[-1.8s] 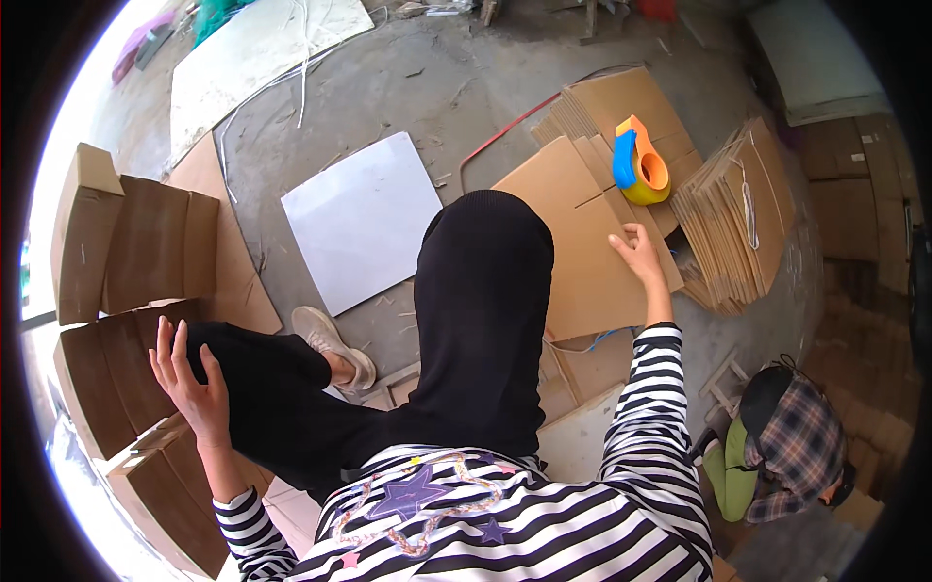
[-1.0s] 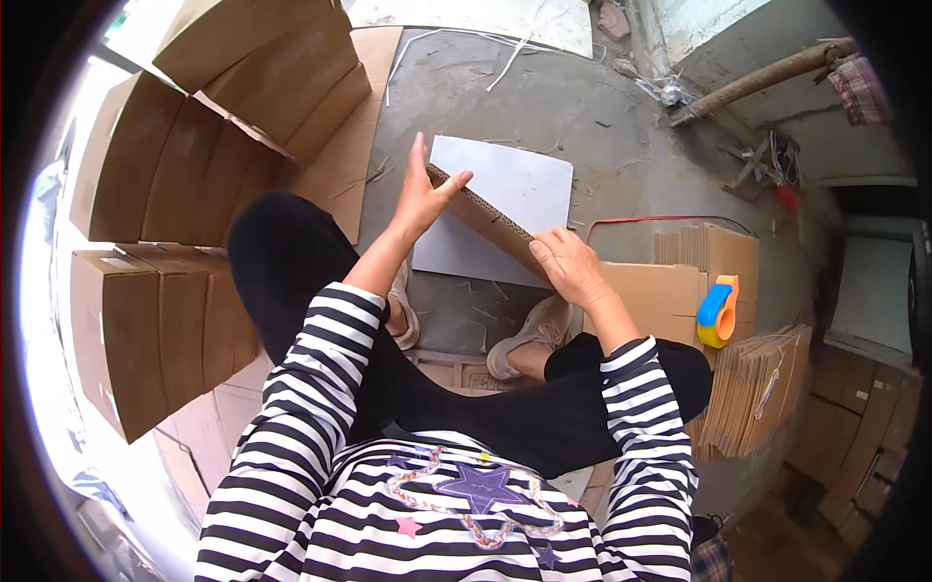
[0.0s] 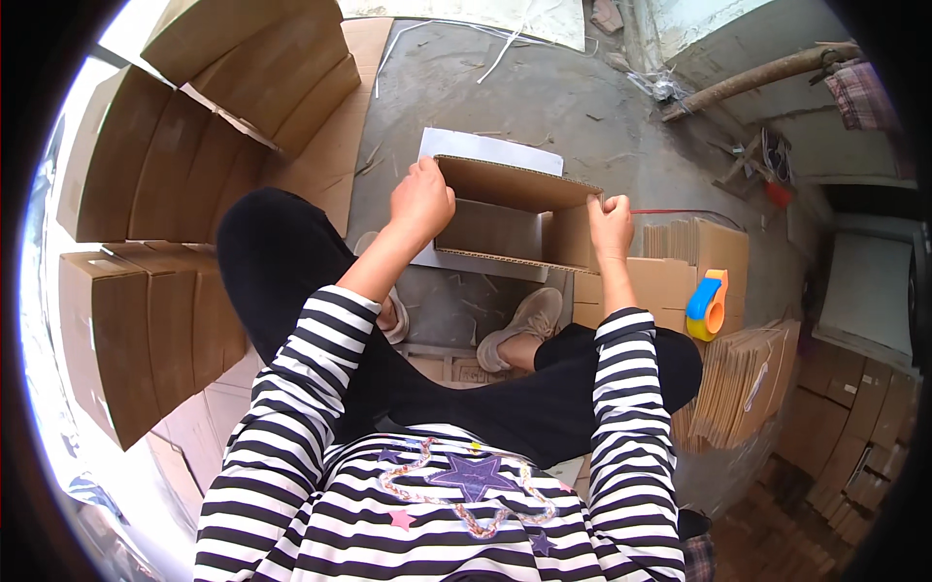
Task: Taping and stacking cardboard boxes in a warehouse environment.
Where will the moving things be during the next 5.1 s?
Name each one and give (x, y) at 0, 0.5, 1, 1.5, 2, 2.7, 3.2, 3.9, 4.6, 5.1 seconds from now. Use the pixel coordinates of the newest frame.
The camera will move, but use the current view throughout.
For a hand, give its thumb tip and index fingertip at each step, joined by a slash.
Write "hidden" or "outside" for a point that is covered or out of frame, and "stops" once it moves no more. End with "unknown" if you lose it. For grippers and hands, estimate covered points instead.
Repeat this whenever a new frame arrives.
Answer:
brown cardboard box: (515, 215) (515, 207) (514, 218) (511, 227) (513, 232) (495, 225) (499, 210) (526, 221) (519, 205) (519, 216)
left hand: (443, 188)/(425, 159) (472, 198)/(457, 175) (471, 201)/(462, 179) (483, 205)/(462, 172) (494, 216)/(497, 169) (447, 216)/(422, 202) (442, 174)/(426, 158) (529, 194)/(494, 155) (521, 234)/(475, 180) (521, 242)/(482, 184)
right hand: (589, 197)/(603, 209) (558, 195)/(593, 204) (552, 208)/(579, 217) (521, 266)/(543, 263) (537, 237)/(564, 246) (578, 207)/(580, 204) (572, 200)/(584, 191) (550, 274)/(558, 263) (550, 180)/(579, 161) (529, 155)/(542, 137)

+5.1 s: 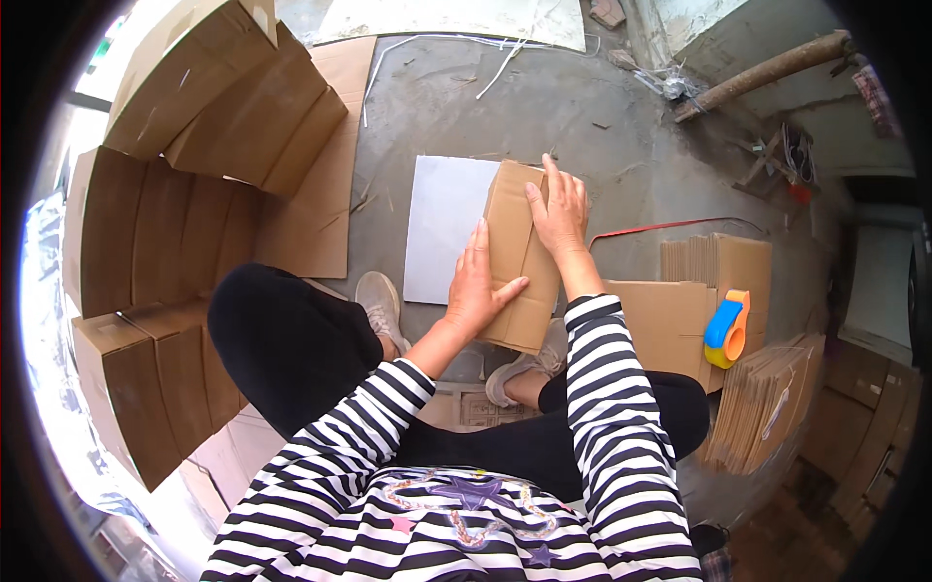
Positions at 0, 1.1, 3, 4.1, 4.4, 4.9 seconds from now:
brown cardboard box: (520, 255) (509, 262) (510, 260) (499, 270) (501, 271) (516, 269)
blue and orange tape dispenser: (727, 329) (727, 329) (539, 198) (525, 202) (526, 203) (544, 213)
left hand: (524, 282)/(478, 222) (503, 283)/(506, 243) (517, 282)/(514, 238) (500, 171)/(511, 182) (498, 174)/(499, 186) (506, 190)/(505, 199)
right hand: (529, 185)/(542, 163) (533, 187)/(535, 177) (549, 184)/(558, 202) (537, 191)/(559, 204) (537, 191)/(563, 206) (555, 204)/(584, 225)

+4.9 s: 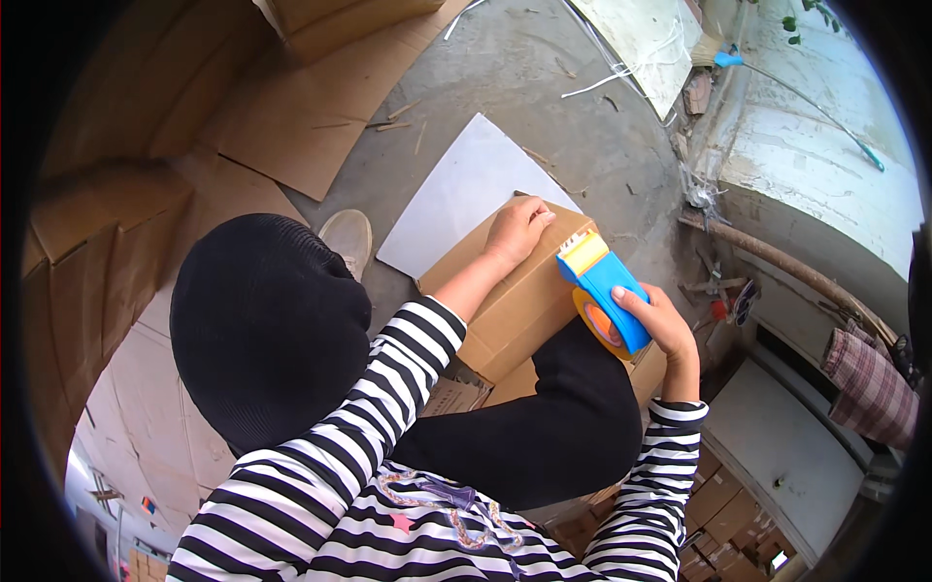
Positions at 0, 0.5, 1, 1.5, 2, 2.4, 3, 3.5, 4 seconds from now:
blue and orange tape dispenser: (603, 291) (602, 293) (601, 284) (599, 285) (601, 315) (598, 310) (590, 310) (581, 320) (563, 311)
left hand: (551, 216)/(543, 220) (530, 228)/(531, 216) (548, 288)/(534, 230) (538, 302)/(530, 231) (532, 292)/(535, 229) (548, 294)/(572, 255) (552, 287)/(577, 243) unknown
right hand: (617, 292)/(611, 304) (615, 287)/(611, 301) (610, 272)/(603, 291) (601, 269)/(599, 283) (609, 314)/(603, 315) (604, 310)/(599, 307) (601, 312)/(584, 309) (597, 333)/(580, 326) (573, 317)/(566, 316)

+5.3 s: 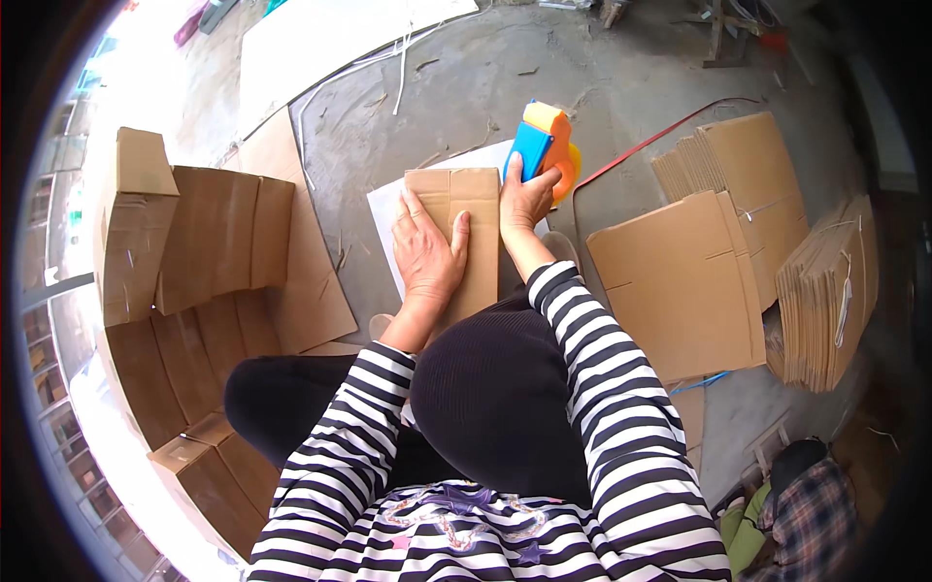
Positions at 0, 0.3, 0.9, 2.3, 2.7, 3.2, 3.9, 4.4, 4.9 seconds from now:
brown cardboard box: (454, 255) (462, 254) (465, 265) (465, 265) (461, 261) (478, 250) (477, 251) (462, 254) (463, 256)
blue and orange tape dispenser: (542, 150) (542, 164) (561, 222) (501, 316) (516, 297) (521, 291) (531, 291) (530, 288) (552, 294)
left hand: (463, 216)/(403, 191) (458, 200)/(409, 197) (406, 200)/(467, 198) (375, 275)/(380, 284) (425, 267)/(429, 275) (443, 265)/(444, 272) (458, 282)/(453, 272) (448, 269)/(425, 245) (476, 272)/(423, 255)
right hand: (511, 155)/(542, 171) (519, 174)/(549, 179) (583, 268)/(583, 202) (493, 335)/(529, 299) (495, 308)/(548, 283) (497, 299)/(552, 279) (505, 298)/(556, 280) (507, 296)/(557, 288) (528, 301)/(568, 287)

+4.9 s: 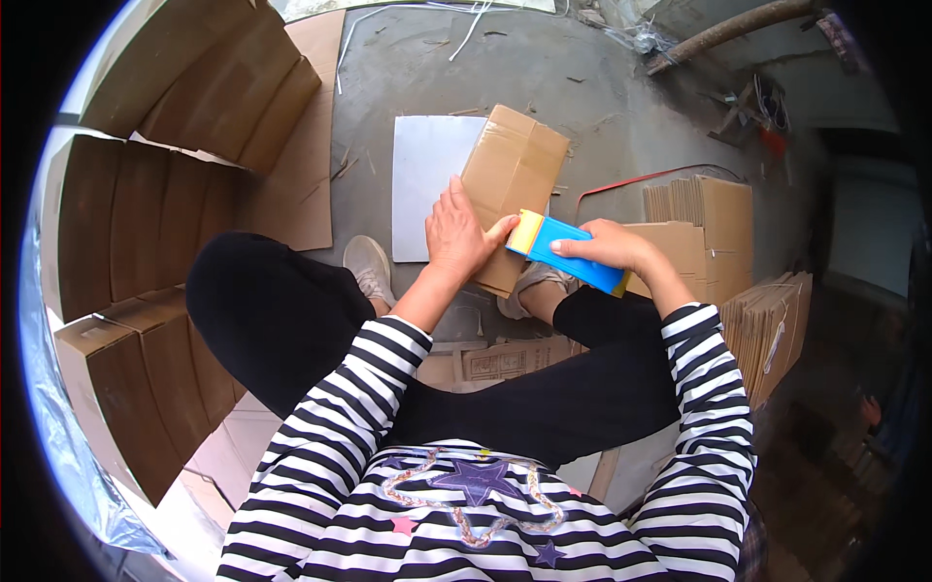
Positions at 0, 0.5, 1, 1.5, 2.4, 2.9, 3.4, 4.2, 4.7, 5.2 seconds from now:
brown cardboard box: (507, 192) (504, 195) (505, 197) (502, 197) (496, 190) (501, 205) (482, 198) (499, 208) (485, 209) (485, 209)
blue and orange tape dispenser: (568, 252) (562, 252) (549, 255) (568, 265) (550, 195) (575, 239) (587, 244) (595, 190) (580, 229) (527, 239)
left hand: (504, 213)/(456, 181) (475, 186)/(455, 176) (506, 207)/(504, 167) (503, 207)/(501, 167) (510, 204)/(505, 163) (540, 149)/(529, 104) (441, 146)/(404, 145) (431, 186)/(410, 164) (473, 161)/(484, 157) (465, 193)/(468, 204)
right hand: (554, 248)/(574, 253) (555, 251)/(571, 260) (554, 259)/(556, 260) (560, 260)/(576, 264) (534, 194)/(548, 214) (570, 240)/(574, 250) (588, 242)/(578, 242) (591, 195)/(599, 196) (597, 243)/(590, 223) (536, 258)/(547, 236)

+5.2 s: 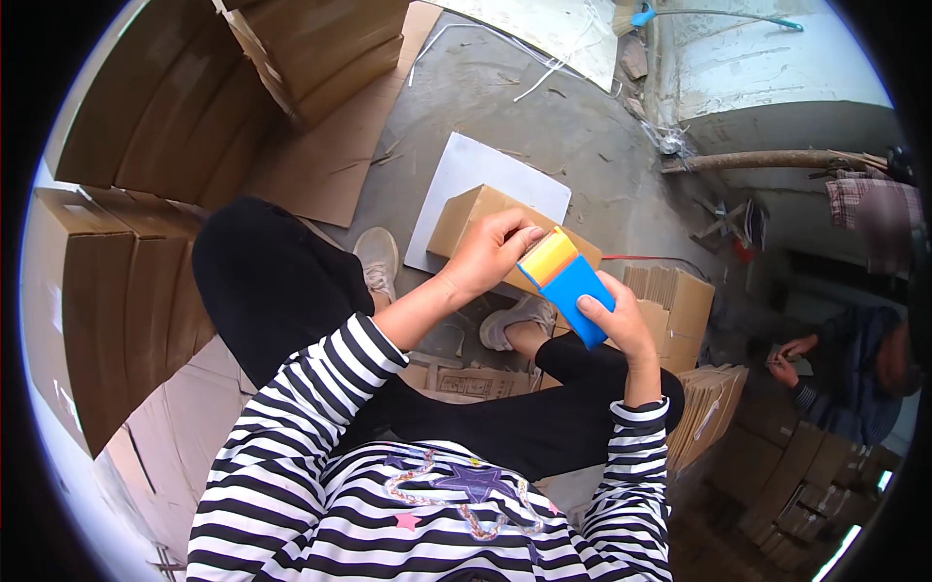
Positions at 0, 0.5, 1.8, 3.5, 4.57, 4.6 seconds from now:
brown cardboard box: (502, 240) (502, 240) (510, 248) (512, 253) (527, 255) (525, 256)
blue and orange tape dispenser: (568, 285) (561, 251) (545, 244) (536, 246) (585, 277) (585, 278)
left hand: (540, 234)/(534, 242) (450, 189)/(449, 198) (478, 211)/(476, 209) (493, 265)/(485, 196) (513, 240)/(506, 189) (519, 235)/(514, 188)
right hand: (579, 303)/(578, 287) (567, 254)/(577, 257) (537, 232)/(557, 243) (525, 233)/(542, 251) (574, 272)/(598, 277) (574, 271)/(598, 277)

